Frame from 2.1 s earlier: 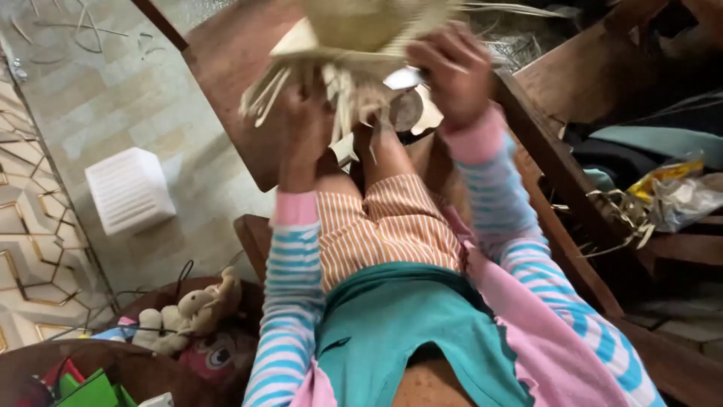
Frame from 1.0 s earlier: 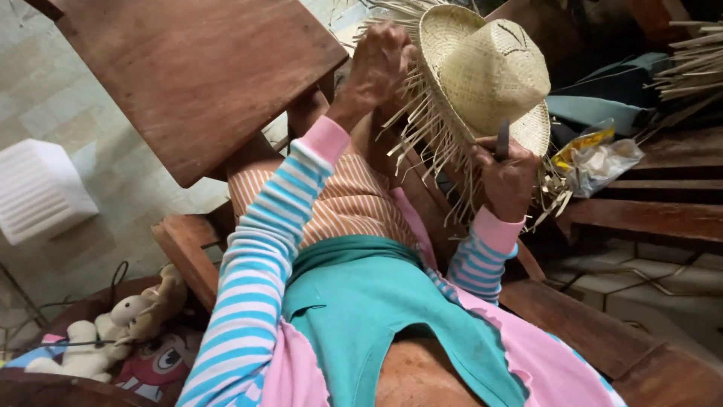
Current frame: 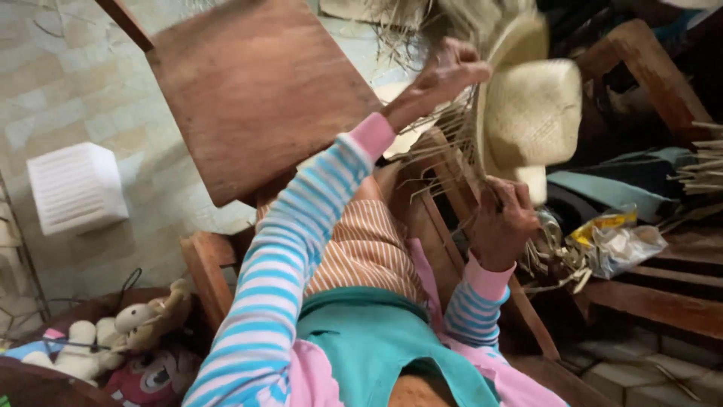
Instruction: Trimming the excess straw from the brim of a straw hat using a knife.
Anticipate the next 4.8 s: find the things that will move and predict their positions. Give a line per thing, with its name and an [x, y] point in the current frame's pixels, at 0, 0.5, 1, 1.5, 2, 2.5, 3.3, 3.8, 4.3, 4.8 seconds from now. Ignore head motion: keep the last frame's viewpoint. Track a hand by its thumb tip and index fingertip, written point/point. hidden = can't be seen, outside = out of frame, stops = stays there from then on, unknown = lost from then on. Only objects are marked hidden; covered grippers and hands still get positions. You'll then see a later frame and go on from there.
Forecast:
woven straw hat: [517, 111] [307, 79] [281, 120] [281, 116] [365, 139] [385, 176] [386, 167] [378, 175] [384, 170] [384, 173]
black-handled knife: [498, 203] [395, 145] [341, 258] [378, 242] [417, 225] [454, 198] [414, 218] [424, 205] [393, 221] [402, 216]
left hand: [484, 74]/[472, 78] [301, 98]/[269, 118] [272, 175]/[267, 190] [278, 174]/[276, 178] [352, 164]/[339, 178] [365, 188]/[358, 199] [371, 168]/[355, 184] [363, 213]/[360, 222] [369, 211]/[367, 222] [371, 215]/[368, 228]
right hand: [493, 182]/[487, 179] [367, 158]/[365, 140] [337, 268]/[330, 275] [353, 167]/[342, 155] [402, 221]/[414, 219] [434, 212]/[428, 193] [400, 210]/[395, 212] [427, 219]/[401, 197] [391, 224]/[390, 241] [397, 239]/[388, 223]

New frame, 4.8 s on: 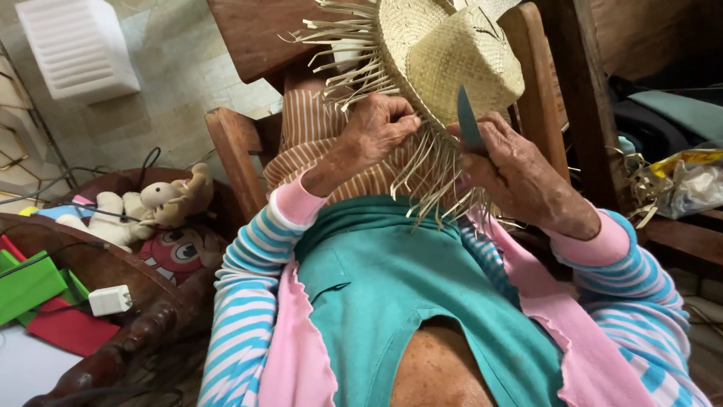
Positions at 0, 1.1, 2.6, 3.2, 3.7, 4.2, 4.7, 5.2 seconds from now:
woven straw hat: [454, 66] [460, 63] [455, 61] [456, 64] [453, 64] [443, 67] [438, 65] [423, 78]
black-handled knife: [470, 127] [454, 123] [453, 105] [431, 116] [428, 116] [416, 117] [419, 126] [431, 137]
left hand: [421, 122]/[415, 138] [430, 108]/[425, 122] [414, 108]/[404, 119] [410, 111]/[406, 118] [405, 114]/[399, 121] [397, 115]/[391, 124] [407, 125]/[406, 130] [359, 138]/[351, 147]
right hand: [458, 156]/[449, 134] [473, 150]/[465, 125] [465, 137]/[458, 112] [458, 163]/[437, 121] [455, 160]/[437, 126] [448, 158]/[428, 131] [433, 148]/[412, 127] [430, 167]/[429, 104]

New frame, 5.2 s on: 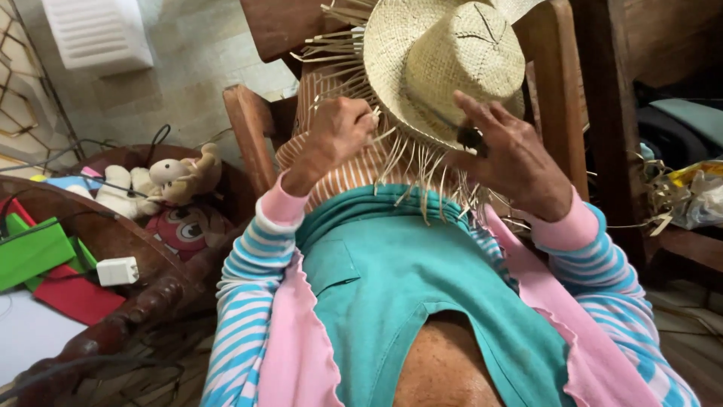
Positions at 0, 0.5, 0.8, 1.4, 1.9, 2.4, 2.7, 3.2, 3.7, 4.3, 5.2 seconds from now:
black-handled knife: [454, 127] [446, 103] [447, 101] [422, 128] [425, 132] [425, 131] [419, 134] [433, 117] [447, 102] [442, 103] [416, 131]
bunch of straw trimmings: [374, 115] [382, 122] [387, 126] [389, 122] [398, 125] [399, 127] [392, 120] [381, 107] [369, 94] [382, 126] [391, 136]
left hand: [378, 124]/[369, 133] [388, 117]/[384, 134] [402, 132]/[397, 155] [402, 130]/[400, 156] [406, 132]/[396, 153] [405, 133]/[392, 151] [405, 134]/[396, 148] [403, 135]/[397, 145] [379, 111]/[376, 131] [396, 130]/[387, 155] [397, 140]/[390, 142]
right hand: [450, 157]/[454, 92] [447, 136]/[458, 125] [446, 145]/[454, 111] [461, 167]/[440, 138] [464, 160]/[444, 145] [465, 159]/[444, 138] [464, 161]/[437, 140] [446, 159]/[435, 102] [446, 142]/[459, 119] [450, 146]/[450, 111] [461, 161]/[429, 134]

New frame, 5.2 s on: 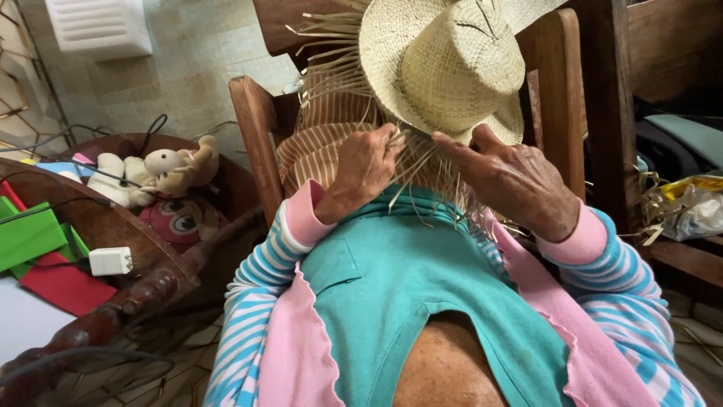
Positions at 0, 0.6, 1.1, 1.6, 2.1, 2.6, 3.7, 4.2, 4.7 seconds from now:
woven straw hat: [448, 66] [452, 58] [449, 71] [586, 2] outside outside outside outside outside
black-handled knife: [423, 133] [431, 125] [438, 140] [505, 48] outside outside outside outside outside
bunch of straw trimmings: [395, 138] [370, 134] hidden hidden hidden hidden outside outside outside
left hand: [401, 142]/[395, 144] [389, 148]/[397, 139] [411, 142]/[395, 151] outside/[476, 10] outside outside outside outside outside/[347, 7]
right hand: [466, 166]/[435, 138] [443, 162]/[432, 114] [447, 170]/[455, 149] outside outside outside outside outside [393, 8]/outside

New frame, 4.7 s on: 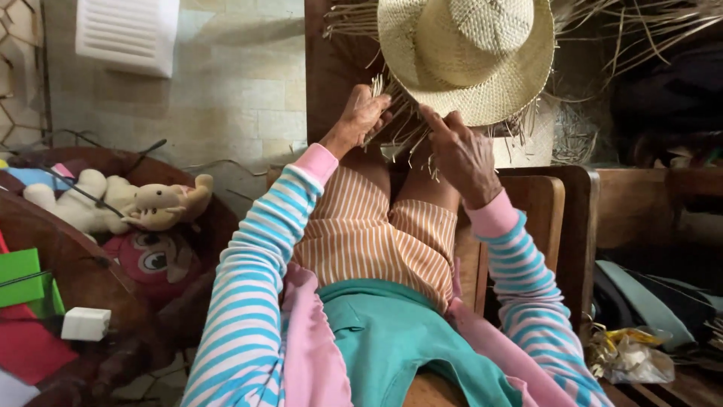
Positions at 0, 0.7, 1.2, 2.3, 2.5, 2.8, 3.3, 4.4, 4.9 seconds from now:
woven straw hat: [467, 43] [469, 43] [470, 44] [474, 61] [471, 61] [479, 59] [496, 80] [488, 77] [483, 75]
black-handled knife: [416, 104] [423, 96] [426, 89] [448, 90] [427, 100] [447, 92] [486, 97] [443, 105] [434, 100]
bunch of straw trimmings: [377, 86] [392, 85] [393, 82] [330, 45] [336, 57] [345, 76] stops
left hand: [388, 102]/[386, 112] [408, 96]/[401, 112] [407, 92]/[402, 108] [338, 61]/[339, 68] [372, 63]/[337, 35] [431, 96]/[400, 103] [413, 113]/[402, 107] [419, 95]/[406, 107] [407, 93]/[410, 101]
right hand: [433, 138]/[424, 112] [450, 133]/[436, 104] [454, 126]/[439, 100] [433, 127]/[451, 100] [427, 126]/[438, 97] [446, 111]/[457, 105] [477, 128]/[486, 109] [462, 147]/[453, 116] [450, 140]/[442, 107]

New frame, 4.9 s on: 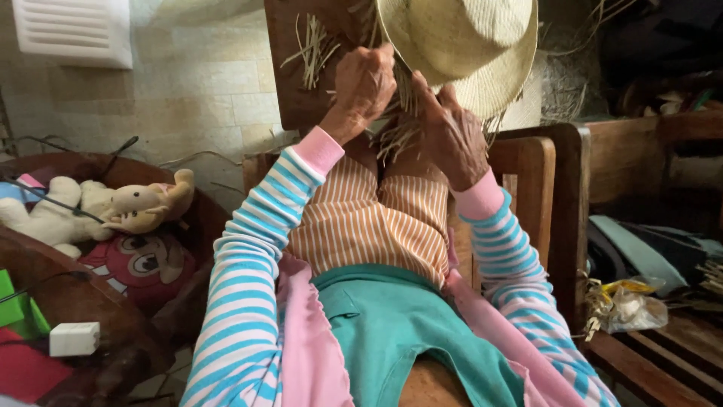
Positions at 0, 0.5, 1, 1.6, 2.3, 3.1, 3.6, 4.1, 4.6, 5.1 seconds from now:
black-handled knife: [409, 68] [401, 47] [407, 72] [403, 66] [401, 64] [431, 92] [447, 67] [432, 74] [428, 68] [427, 67]
left hand: [381, 63]/[385, 71] [390, 54]/[394, 59] [366, 41]/[361, 59] [377, 37]/[366, 59] [384, 40]/[378, 58] [378, 45]/[365, 63] [405, 68]/[383, 73] [391, 60]/[381, 64] [399, 64]/[384, 74] [397, 62]/[387, 73]
right hand: [430, 109]/[418, 74] [421, 85]/[409, 55] [430, 118]/[421, 84] [422, 106]/[416, 72] [421, 104]/[412, 69] [417, 95]/[429, 84] [432, 91]/[456, 66] [444, 109]/[443, 79] [447, 104]/[439, 78] [445, 104]/[437, 77]

